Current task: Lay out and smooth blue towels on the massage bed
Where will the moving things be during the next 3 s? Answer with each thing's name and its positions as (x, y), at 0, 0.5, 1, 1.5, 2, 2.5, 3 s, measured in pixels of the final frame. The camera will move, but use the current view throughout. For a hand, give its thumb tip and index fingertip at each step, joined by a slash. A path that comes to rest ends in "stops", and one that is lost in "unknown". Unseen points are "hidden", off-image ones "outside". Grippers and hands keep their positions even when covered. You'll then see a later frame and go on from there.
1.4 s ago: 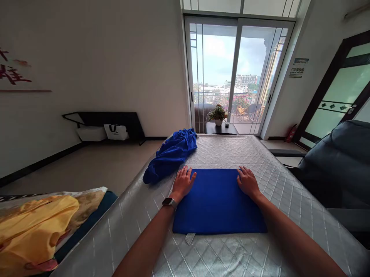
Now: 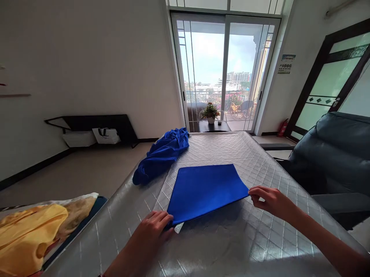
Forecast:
folded blue towel: (207, 190) (211, 194) (225, 202) (223, 128) (226, 145) stops
left hand: (175, 228)/(175, 222) (153, 224)/(162, 213) (160, 173)/(166, 164) (199, 116)/(199, 116) (209, 154)/(211, 155) (211, 156)/(212, 157) (156, 168)/(158, 167)
right hand: (255, 199)/(248, 196) (269, 203)/(259, 196) (294, 171)/(283, 159) (255, 114)/(253, 113) (251, 153)/(248, 153) (252, 155)/(250, 154) (253, 154)/(252, 154)

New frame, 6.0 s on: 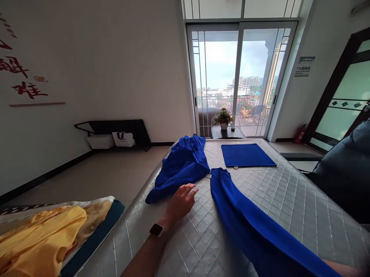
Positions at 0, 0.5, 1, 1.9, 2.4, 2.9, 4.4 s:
long blue towel with white tag: hidden hidden (275, 210) (259, 202) (266, 250) (256, 170) (248, 225)
left hand: (190, 195)/(198, 190) (215, 213)/(223, 208) (191, 195)/(193, 196) (165, 178)/(167, 171) (151, 196)/(152, 186) (162, 150)/(159, 148) (178, 229)/(179, 226)

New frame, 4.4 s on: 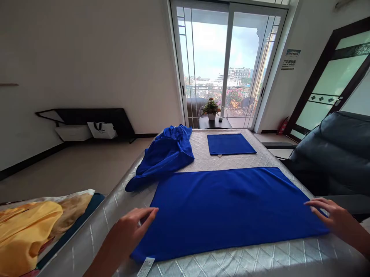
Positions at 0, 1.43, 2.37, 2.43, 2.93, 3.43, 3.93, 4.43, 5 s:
left hand: (156, 212)/(158, 210) (172, 181)/(172, 173) (179, 182)/(178, 173) (179, 182)/(178, 173) (176, 185)/(175, 175) (177, 179)/(174, 171) stops

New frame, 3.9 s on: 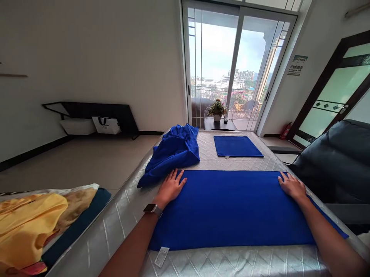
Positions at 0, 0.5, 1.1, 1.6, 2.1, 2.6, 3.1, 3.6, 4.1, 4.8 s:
right hand: (280, 177)/(282, 173) (221, 181)/(220, 173) (248, 179)/(247, 171) (264, 177)/(263, 171) (277, 177)/(277, 171) (241, 173)/(243, 166) (198, 183)/(202, 172) unknown

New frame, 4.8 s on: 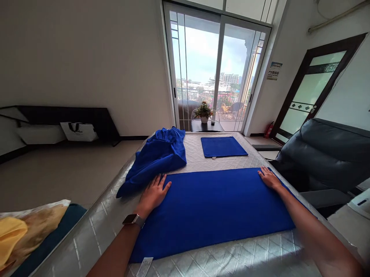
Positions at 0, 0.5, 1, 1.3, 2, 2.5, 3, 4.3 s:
right hand: (258, 172)/(260, 167) (239, 170)/(243, 163) (165, 203)/(174, 187) (185, 196)/(192, 183) (234, 186)/(238, 176) (257, 181)/(260, 174) (259, 182)/(263, 174) (178, 225)/(184, 202)

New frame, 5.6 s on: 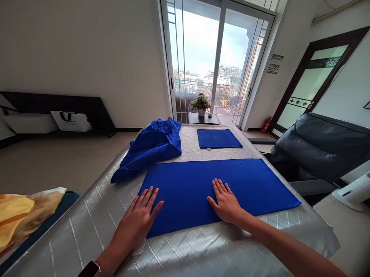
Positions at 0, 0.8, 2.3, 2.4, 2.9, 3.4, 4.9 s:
left hand: (160, 208)/(159, 191) (159, 211)/(161, 193) (150, 197)/(151, 185) (152, 189)/(152, 179) (163, 173)/(160, 166) (162, 173)/(159, 166) (161, 173)/(158, 165)
right hand: (207, 196)/(213, 181) (228, 190)/(233, 178) (272, 192)/(275, 181) (273, 193)/(275, 182) (246, 182)/(249, 171) (167, 176)/(175, 166) unknown

